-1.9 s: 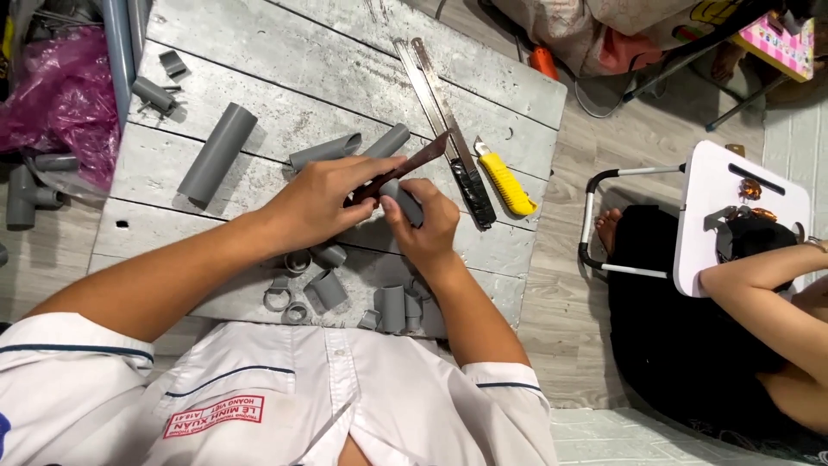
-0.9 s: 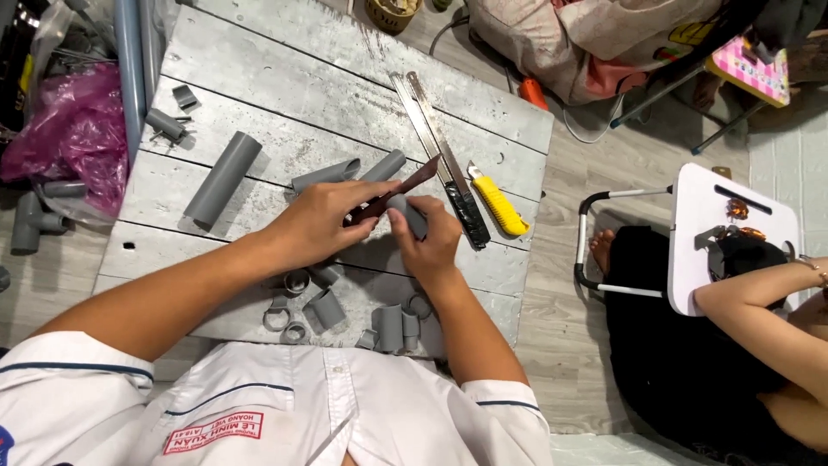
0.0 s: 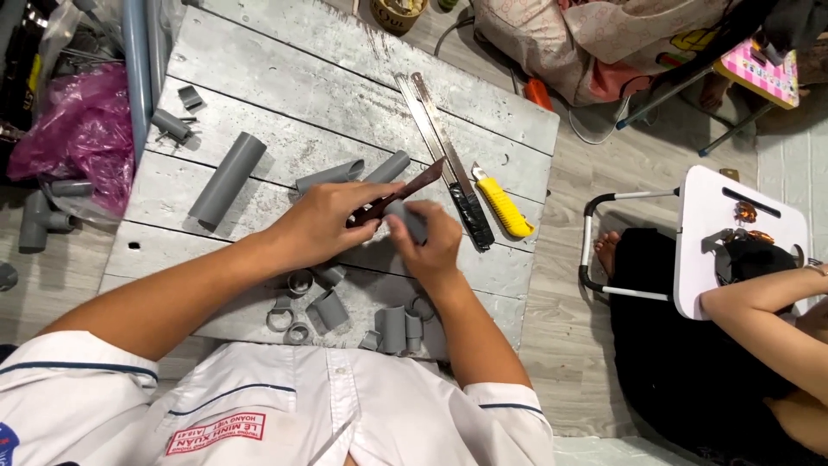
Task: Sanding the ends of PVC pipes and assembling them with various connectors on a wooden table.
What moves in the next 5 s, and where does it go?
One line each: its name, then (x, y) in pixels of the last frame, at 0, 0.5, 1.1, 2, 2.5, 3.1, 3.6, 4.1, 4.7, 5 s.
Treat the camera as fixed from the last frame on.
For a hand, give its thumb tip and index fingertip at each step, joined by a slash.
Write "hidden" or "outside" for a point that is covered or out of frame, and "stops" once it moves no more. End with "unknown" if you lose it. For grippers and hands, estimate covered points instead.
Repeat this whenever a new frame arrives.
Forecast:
right hand: (388, 219)/(407, 209) (384, 220)/(404, 211) (402, 210)/(420, 204) (394, 215)/(412, 206) (401, 210)/(419, 203) (377, 225)/(395, 215) (375, 221)/(390, 214) (382, 213)/(399, 204) (394, 207)/(407, 194) (376, 218)/(389, 206)

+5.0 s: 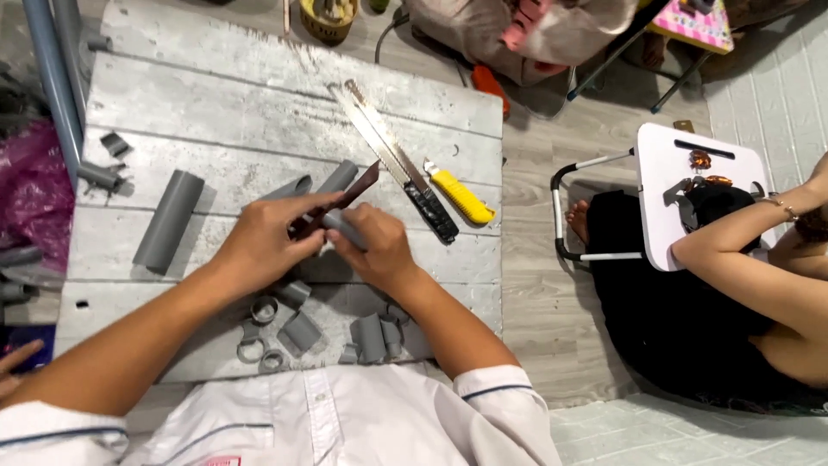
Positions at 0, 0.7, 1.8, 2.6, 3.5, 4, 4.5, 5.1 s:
short gray PVC pipe piece: (347, 230) (358, 218) (356, 216) (357, 217) (353, 222) (351, 223) (349, 224) (359, 220)
right hand: (329, 233)/(341, 219) (343, 221)/(354, 209) (344, 218)/(357, 211) (340, 218)/(352, 207) (332, 226)/(343, 212) (331, 227)/(343, 211) (332, 228)/(343, 216) (342, 221)/(352, 210)

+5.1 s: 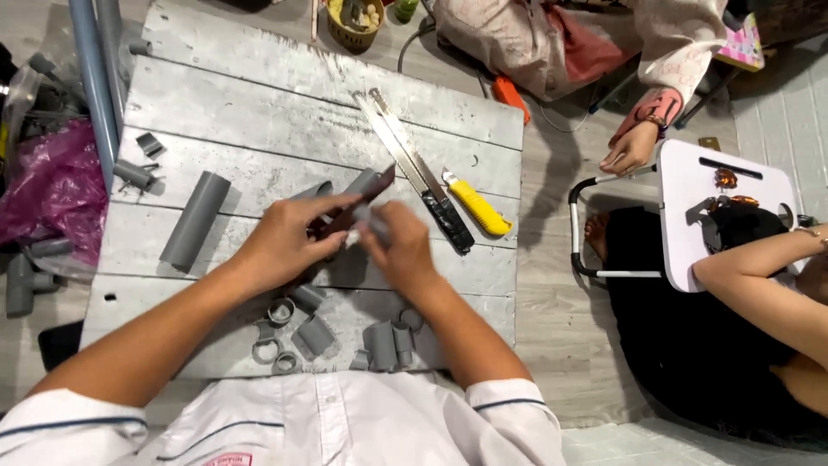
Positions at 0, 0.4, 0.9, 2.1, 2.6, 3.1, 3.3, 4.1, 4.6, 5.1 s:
short gray PVC pipe piece: (375, 225) (383, 220) (383, 218) (375, 225) (392, 216) (374, 220) (363, 224) (376, 222) (368, 225) (357, 239)
left hand: (342, 233)/(357, 195) (343, 239)/(362, 193) (341, 242)/(358, 197) (339, 244)/(353, 201) (340, 228)/(350, 204) (341, 234)/(354, 197) (332, 225)/(353, 194) (339, 239)/(355, 201) (355, 231)/(371, 199) (343, 219)/(346, 223)
right hand: (358, 226)/(369, 215) (368, 221)/(378, 208) (368, 222)/(378, 209) (357, 228)/(367, 213) (378, 219)/(389, 201) (362, 227)/(372, 208) (352, 231)/(361, 212) (363, 222)/(373, 205) (355, 229)/(370, 211) (401, 219)/(415, 222)

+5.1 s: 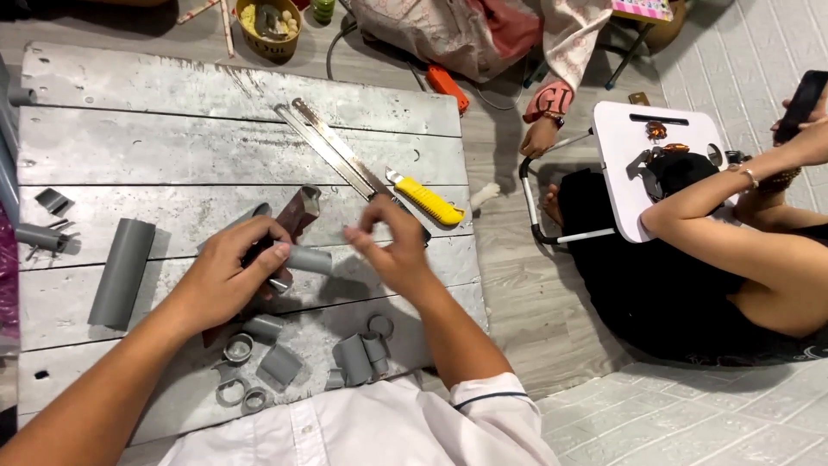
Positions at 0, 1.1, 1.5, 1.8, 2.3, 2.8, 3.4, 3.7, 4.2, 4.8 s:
folded reddish-brown sandpaper strip: (282, 233) (287, 237) (283, 243) (282, 241) (267, 242) (257, 254) (242, 274) (253, 260) (260, 265) (253, 273)
short gray PVC pipe piece: (304, 259) (296, 265) (299, 271) (297, 275) (298, 263) (308, 218) (316, 230) (317, 220) (310, 224) (301, 239)
left hand: (284, 241)/(290, 244) (279, 234)/(284, 260) (281, 233)/(284, 258) (278, 247)/(282, 264) (280, 238)/(285, 255) (256, 226)/(275, 210) (254, 240)/(263, 199) (256, 245)/(259, 178) (260, 250)/(270, 190) (259, 252)/(273, 189)
right hand: (346, 230)/(361, 230) (487, 283)/(493, 286) (496, 278)/(501, 281) (509, 269)/(512, 272) (471, 227)/(468, 226) (302, 231)/(304, 203) (303, 240)/(308, 216) (311, 229)/(311, 206) (304, 235)/(304, 209) (294, 250)/(295, 223)

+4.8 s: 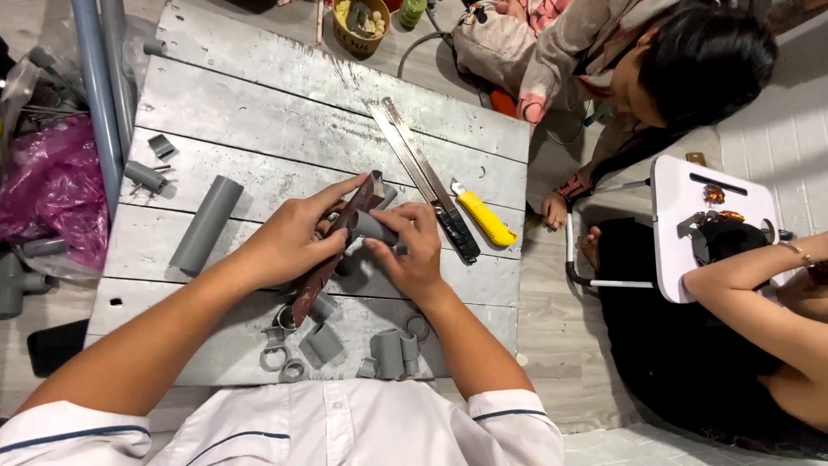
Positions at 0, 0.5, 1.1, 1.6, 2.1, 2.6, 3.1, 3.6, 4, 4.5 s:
short gray PVC pipe piece: (375, 229) (376, 230) (386, 234) (383, 236) (389, 248) (385, 252) (386, 248) (385, 249) (383, 250) (380, 257)
left hand: (341, 233)/(365, 178) (340, 235)/(365, 181) (337, 242)/(365, 194) (344, 241)/(371, 193) (340, 250)/(366, 198) (339, 256)/(369, 206) stops
right hand: (367, 238)/(374, 213) (365, 240)/(374, 213) (374, 243)/(381, 221) (374, 244)/(381, 222) (378, 256)/(387, 236) (371, 257)/(381, 236) (373, 256)/(383, 235) (373, 255)/(381, 235) (371, 257)/(379, 237) (366, 263)/(374, 241)

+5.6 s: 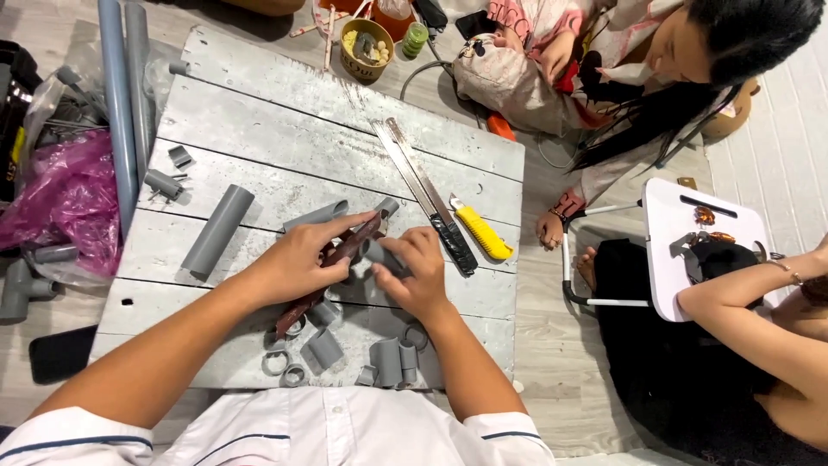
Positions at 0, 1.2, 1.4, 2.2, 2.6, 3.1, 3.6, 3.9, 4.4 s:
folded reddish-brown sandpaper strip: (334, 265) (335, 265) (333, 264) (324, 233) (331, 234) (335, 231) (330, 231) (344, 254) (343, 271)
left hand: (343, 260)/(371, 213) (343, 259)/(369, 212) (343, 257)/(371, 211) (339, 235)/(350, 203) (333, 237)/(350, 219) (336, 247)/(347, 229) (339, 241)/(349, 214) (350, 253)/(361, 219) (352, 269)/(364, 232)
right hand: (372, 265)/(381, 244) (377, 260)/(383, 241) (368, 267)/(376, 250) (374, 251)/(382, 235) (382, 250)/(395, 244) (396, 238)/(402, 229) (385, 253)/(399, 242) (374, 258)/(390, 240) (368, 265)/(380, 251)

